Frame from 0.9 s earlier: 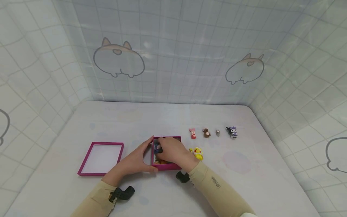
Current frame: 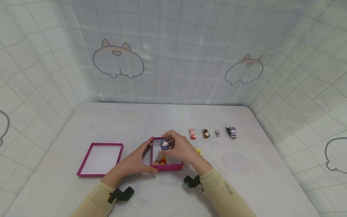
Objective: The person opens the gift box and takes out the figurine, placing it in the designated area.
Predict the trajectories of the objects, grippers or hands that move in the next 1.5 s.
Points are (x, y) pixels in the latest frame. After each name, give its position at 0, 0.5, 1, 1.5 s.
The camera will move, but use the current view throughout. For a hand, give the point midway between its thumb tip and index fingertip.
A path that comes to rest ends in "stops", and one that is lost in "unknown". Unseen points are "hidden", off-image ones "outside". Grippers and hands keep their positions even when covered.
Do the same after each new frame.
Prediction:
blue Eeyore figurine: (165, 145) (164, 144) (168, 143) (181, 144)
right hand: (156, 147) (155, 145) (158, 144) (172, 145)

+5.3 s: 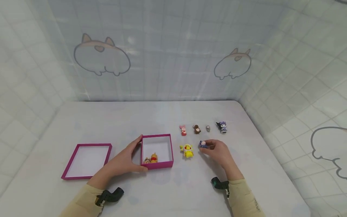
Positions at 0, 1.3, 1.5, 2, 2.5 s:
right hand: (198, 147) (203, 138) (203, 137) (190, 135) (171, 134)

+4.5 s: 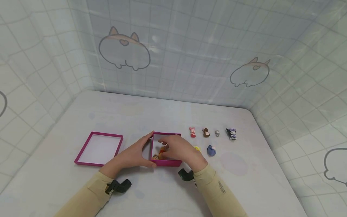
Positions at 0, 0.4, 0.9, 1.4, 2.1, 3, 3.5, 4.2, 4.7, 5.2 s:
Winnie the Pooh figurine: (162, 154) (162, 152) (163, 147) (166, 139) (168, 138) (180, 139) (184, 140) (192, 141) (207, 142) (215, 142)
right hand: (154, 151) (155, 154) (155, 151) (157, 141) (158, 140) (171, 139) (177, 141) (186, 142) (201, 141) (210, 141)

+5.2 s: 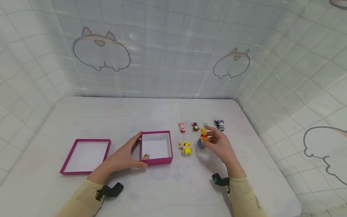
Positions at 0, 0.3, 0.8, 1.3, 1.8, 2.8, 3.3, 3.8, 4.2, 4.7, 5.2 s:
Winnie the Pooh figurine: (204, 135) (211, 134) (215, 136) (213, 141) stops
right hand: (199, 135) (206, 134) (210, 136) (210, 141) (211, 141) (216, 132) (196, 127) (181, 122) (170, 121) (153, 130) (145, 141)

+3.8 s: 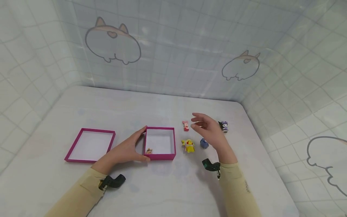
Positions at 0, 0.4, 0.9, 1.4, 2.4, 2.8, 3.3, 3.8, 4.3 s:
right hand: (187, 120) (176, 119) (158, 127) (150, 136) (144, 151) (143, 150) (145, 147) (144, 148) (145, 152)

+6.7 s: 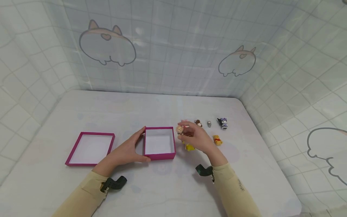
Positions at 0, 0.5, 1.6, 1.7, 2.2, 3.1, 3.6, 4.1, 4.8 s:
small tan-headed doll figurine: (180, 130) (190, 131) (212, 131) (214, 131) (231, 131) (231, 136) (230, 137) (230, 139) (231, 140)
right hand: (173, 132) (183, 133) (206, 132) (208, 132) (225, 131) (226, 136) (226, 139) (227, 139) (229, 118)

